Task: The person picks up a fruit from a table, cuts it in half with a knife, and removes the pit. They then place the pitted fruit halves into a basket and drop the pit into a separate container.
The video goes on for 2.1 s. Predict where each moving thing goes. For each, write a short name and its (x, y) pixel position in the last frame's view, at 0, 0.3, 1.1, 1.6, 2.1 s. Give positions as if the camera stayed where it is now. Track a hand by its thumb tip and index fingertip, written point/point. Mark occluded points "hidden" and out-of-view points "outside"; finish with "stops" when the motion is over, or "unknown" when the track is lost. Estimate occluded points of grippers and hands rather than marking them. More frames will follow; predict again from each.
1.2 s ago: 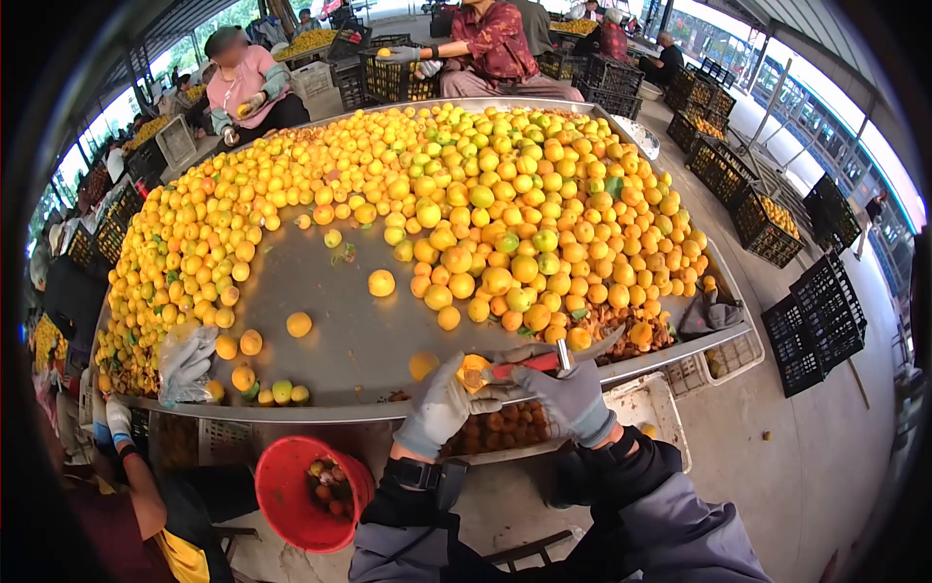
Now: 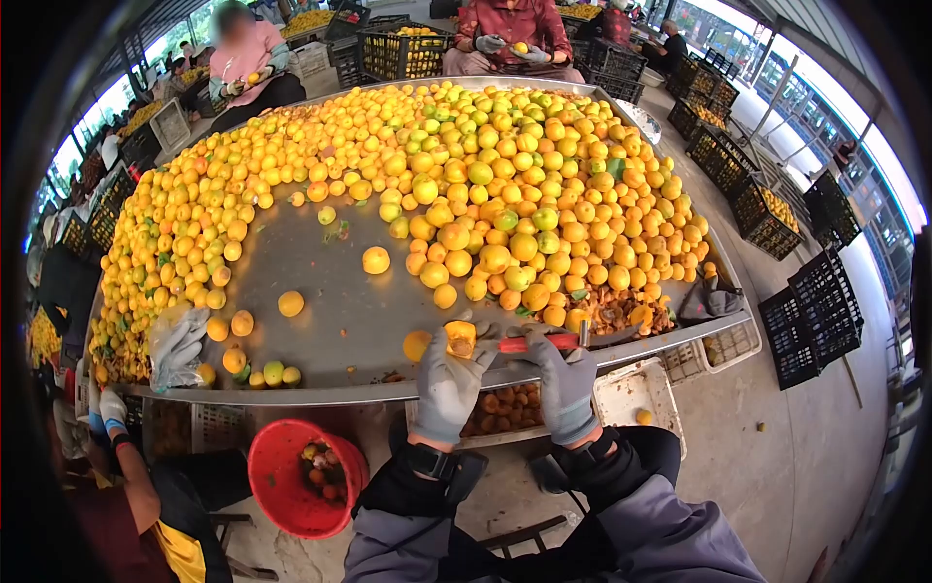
red-handled knife: (524, 344) (491, 330) (543, 337) (642, 327) (668, 305)
cut yellow-orange fruit: (460, 340) (467, 330) (451, 332) (443, 335) (435, 333)
left hand: (439, 332)/(466, 317) (442, 330)/(468, 318) (429, 325)/(459, 314) (424, 325)/(453, 314) (415, 323)/(445, 311)
right hand: (535, 348)/(528, 341) (486, 346)/(495, 342) (526, 351)/(534, 365) (623, 329)/(620, 340) (653, 307)/(656, 327)

